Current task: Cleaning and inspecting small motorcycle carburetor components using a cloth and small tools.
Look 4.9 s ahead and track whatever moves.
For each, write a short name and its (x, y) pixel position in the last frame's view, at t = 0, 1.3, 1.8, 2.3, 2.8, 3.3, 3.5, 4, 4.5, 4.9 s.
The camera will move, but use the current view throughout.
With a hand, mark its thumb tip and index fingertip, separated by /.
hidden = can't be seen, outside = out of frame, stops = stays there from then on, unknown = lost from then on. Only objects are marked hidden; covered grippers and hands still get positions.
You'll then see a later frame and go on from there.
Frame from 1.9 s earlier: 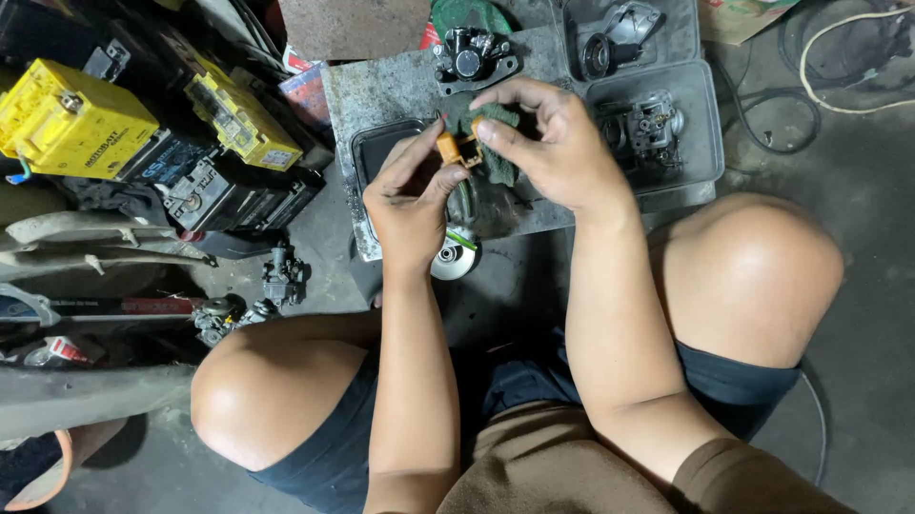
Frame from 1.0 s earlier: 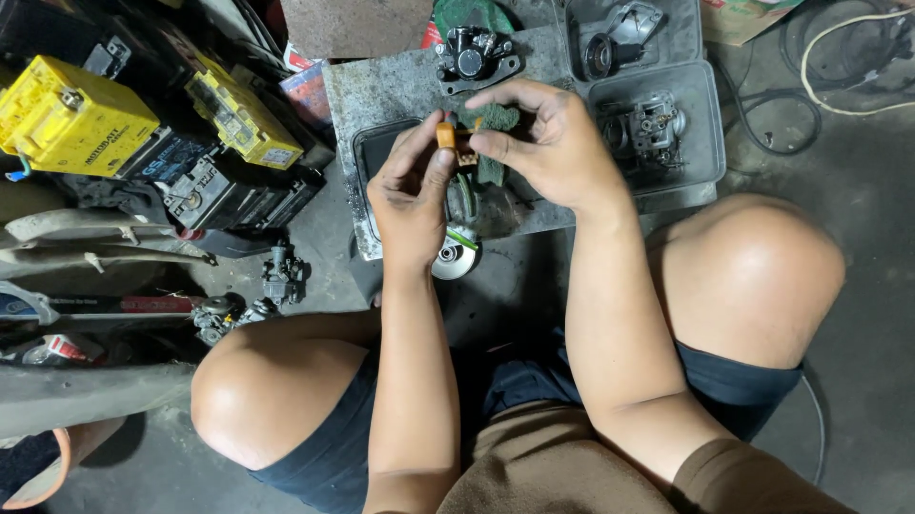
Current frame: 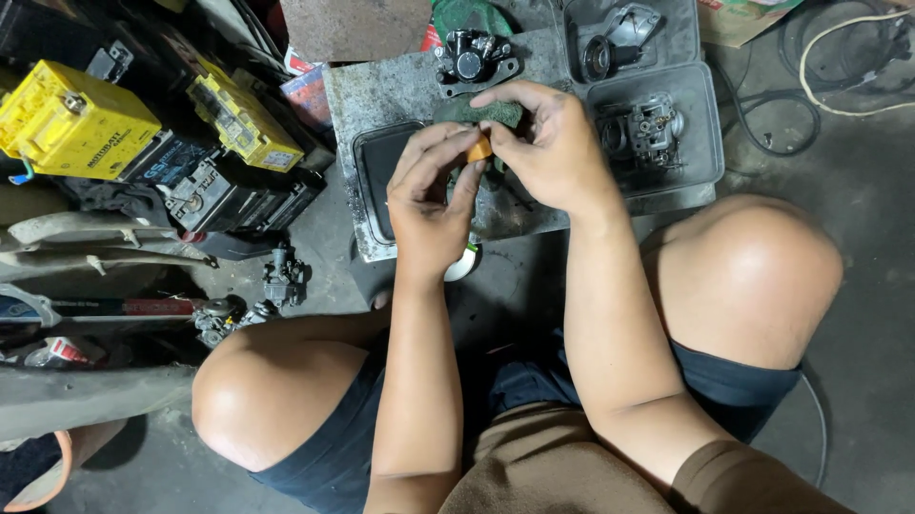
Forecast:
orange carburetor float: (478, 147) (466, 141) (464, 148) (452, 148) (428, 146) (428, 154) (435, 149) (459, 138) (464, 141) (471, 154)
green cloth: (493, 126) (498, 148) (500, 148) (484, 136) (462, 148) (453, 156) (462, 153) (482, 127) stops
left hand: (483, 168)/(479, 137) (467, 165)/(436, 129) (455, 164)/(429, 134) (437, 156)/(432, 126) (395, 147)/(414, 114) (409, 146)/(406, 116) (425, 151)/(406, 114) (454, 150)/(415, 107) (466, 162)/(451, 118) (485, 171)/(463, 127)
right hand: (495, 135)/(474, 108) (484, 185)/(506, 127) (488, 160)/(505, 126) (484, 155)/(486, 108) (459, 165)/(460, 118) (453, 163)/(447, 127) (457, 165)/(453, 125) (480, 154)/(466, 101) (475, 150)/(477, 71) (481, 149)/(474, 96)

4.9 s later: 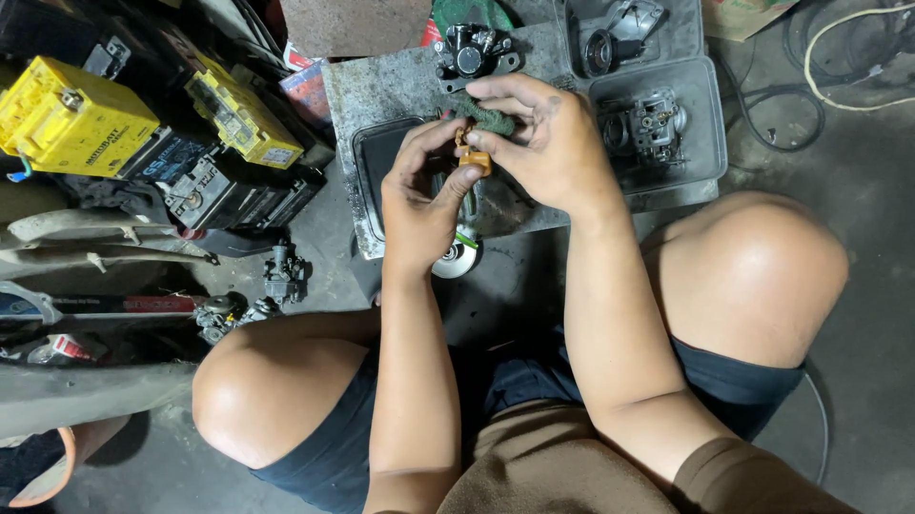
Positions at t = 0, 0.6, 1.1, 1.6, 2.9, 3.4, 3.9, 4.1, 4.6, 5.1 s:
orange carburetor float: (470, 151) (475, 155) (473, 155) (461, 122) (478, 157) (469, 146) (475, 136) (466, 131) (481, 127) (483, 118)
green cloth: (483, 119) (488, 117) (489, 122) (483, 115) (495, 141) (488, 129) (497, 117) (503, 120) (508, 126) (530, 119)
left hand: (484, 169)/(462, 125) (492, 182)/(471, 134) (489, 179)/(469, 133) (457, 149)/(445, 131) (479, 173)/(479, 145) (473, 166)/(469, 141) (477, 162)/(463, 144) (474, 162)/(452, 144) (504, 160)/(473, 140) (507, 147)/(469, 129)
right hand: (480, 147)/(472, 92) (482, 114)/(495, 89) (485, 128)/(476, 102) (486, 115)/(481, 79) (499, 139)/(480, 114) (494, 138)/(481, 103) (513, 93)/(506, 80) (520, 97)/(509, 83) (499, 129)/(498, 100) (544, 87)/(539, 74)

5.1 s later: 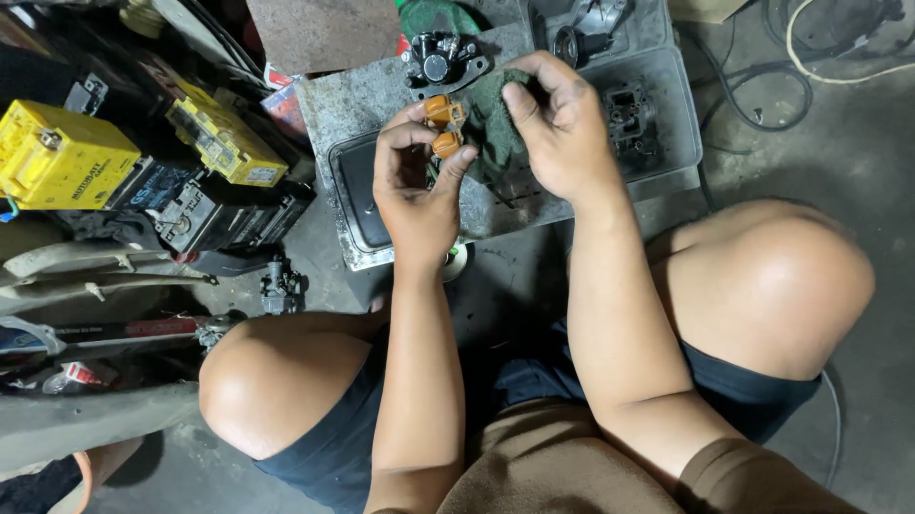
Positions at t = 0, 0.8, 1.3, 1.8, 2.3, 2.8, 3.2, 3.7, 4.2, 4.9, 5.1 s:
orange carburetor float: (446, 127) (455, 130) (439, 130) (449, 140) (447, 144) (450, 155) (454, 158) (434, 150) (426, 126) (437, 117) (441, 110)
green cloth: (493, 124) (492, 133) (479, 142) (479, 147) (477, 152) (477, 137) (475, 143) (472, 143) (463, 138) (469, 136) (473, 128)
left hand: (474, 153)/(433, 140) (478, 163)/(416, 121) (464, 162)/(398, 112) (482, 172)/(430, 130) (480, 176)/(431, 134) (459, 189)/(427, 139) (464, 187)/(434, 137) (406, 159)/(401, 124) (409, 152)/(397, 133) (418, 141)/(402, 128) (424, 133)/(410, 123)
right hand: (503, 92)/(497, 80) (478, 126)/(476, 100) (474, 145)/(471, 115) (470, 147)/(470, 121) (471, 154)/(464, 131) (480, 146)/(474, 107) (472, 145)/(464, 115) (479, 156)/(460, 114) (461, 135)/(453, 104) (464, 134)/(457, 99) (474, 124)/(466, 91)

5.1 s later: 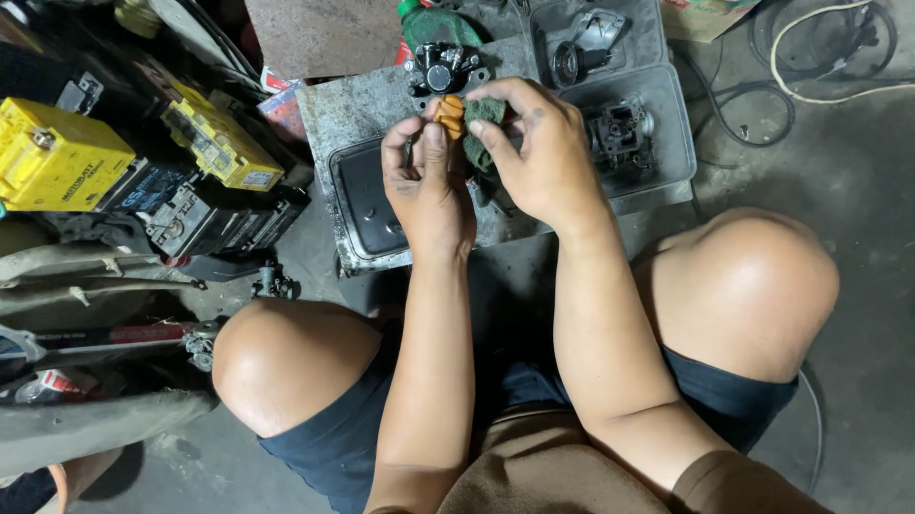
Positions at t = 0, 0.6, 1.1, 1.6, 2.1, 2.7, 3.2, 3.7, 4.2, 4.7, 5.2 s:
orange carburetor float: (449, 116) (426, 141) (445, 120) (460, 126) (523, 83) (561, 64) (557, 68) (552, 72) (546, 76) stops
green cloth: (482, 133) (492, 174) (492, 174) (492, 174) (492, 174) (492, 174) (492, 174) (492, 174) (492, 174) (492, 174) (431, 191)
left hand: (432, 137)/(418, 127) (387, 145)/(407, 106) (415, 128)/(419, 113) (431, 121)/(449, 116) (438, 134)/(454, 128) (421, 146)/(432, 140) (419, 145)/(432, 142) (408, 148)/(418, 142) (383, 184)/(373, 181) (411, 210)/(392, 188) (400, 215)/(386, 191)
right hand: (482, 130)/(476, 97) (508, 124)/(512, 122) (479, 139)/(481, 102) (484, 128)/(479, 101) (549, 80)/(547, 71) (579, 57)/(583, 53) (564, 58)/(567, 51) (536, 69)/(533, 71) (432, 234)/(454, 229) (446, 189)/(449, 183) (466, 173)/(468, 141)

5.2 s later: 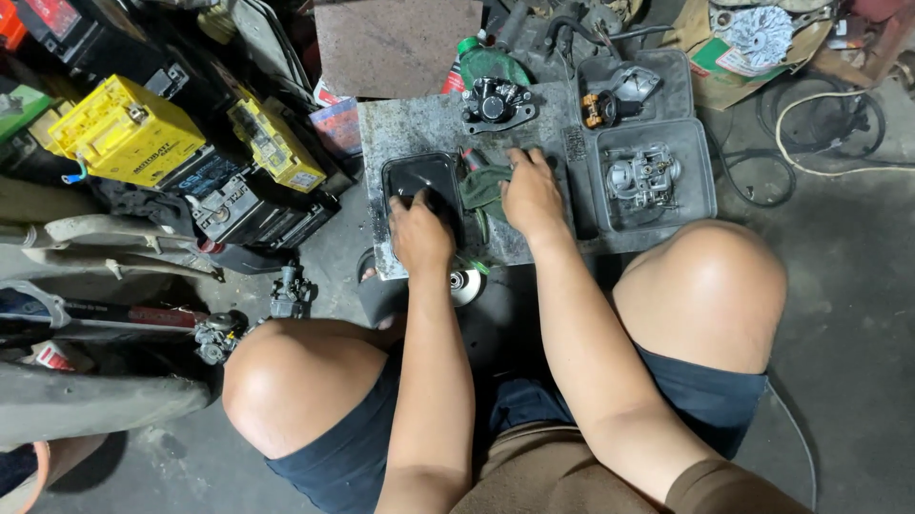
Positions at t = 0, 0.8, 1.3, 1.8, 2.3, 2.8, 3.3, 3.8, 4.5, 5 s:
green cloth: (488, 190) (487, 196) (505, 170) (532, 152) (536, 168) (525, 177) (525, 156) (539, 139) (533, 142) (533, 163)
long metal coil spring: hidden (443, 187) (424, 161) (423, 156) (467, 135) (477, 141) (499, 135) (497, 133) (525, 157) (517, 171)
left hand: (436, 218)/(425, 195) (448, 213)/(439, 203) (437, 179)/(423, 167) (440, 174)/(425, 158) (479, 170)/(463, 144) (500, 170)/(488, 154) (503, 171)/(494, 149) (510, 160)/(487, 145) (464, 161)/(475, 154) (438, 161)/(475, 135)
right hand: (506, 185)/(510, 158) (503, 189)/(505, 180) (515, 138)/(528, 133) (560, 113)/(566, 114) (548, 126)/(547, 128) (508, 178)/(506, 139) (493, 147)/(484, 152) (547, 130)/(533, 122) (532, 141)/(529, 91) (537, 150)/(515, 106)

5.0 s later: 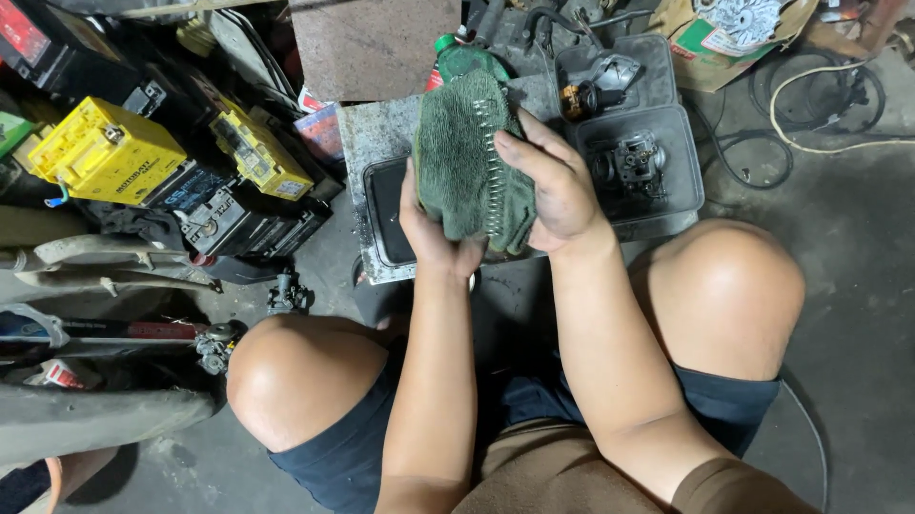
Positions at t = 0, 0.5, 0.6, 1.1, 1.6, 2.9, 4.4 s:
green cloth: (469, 161) (442, 148) (439, 147) (407, 164) (410, 159) (485, 183) (506, 161)
long metal coil spring: (490, 167) (456, 161) (449, 159) (417, 153) (411, 128) hidden hidden
left hand: (412, 162)/(447, 134) (451, 170)/(433, 129) (454, 170)/(431, 130) (396, 159)/(363, 152) (418, 167)/(393, 134) (486, 224)/(500, 150) (473, 172)/(514, 196)
right hand: (505, 145)/(482, 102) (485, 135)/(478, 98) (479, 141)/(472, 97) (465, 189)/(455, 135) (445, 217)/(450, 139) (506, 118)/(491, 97) (542, 112)/(508, 157)

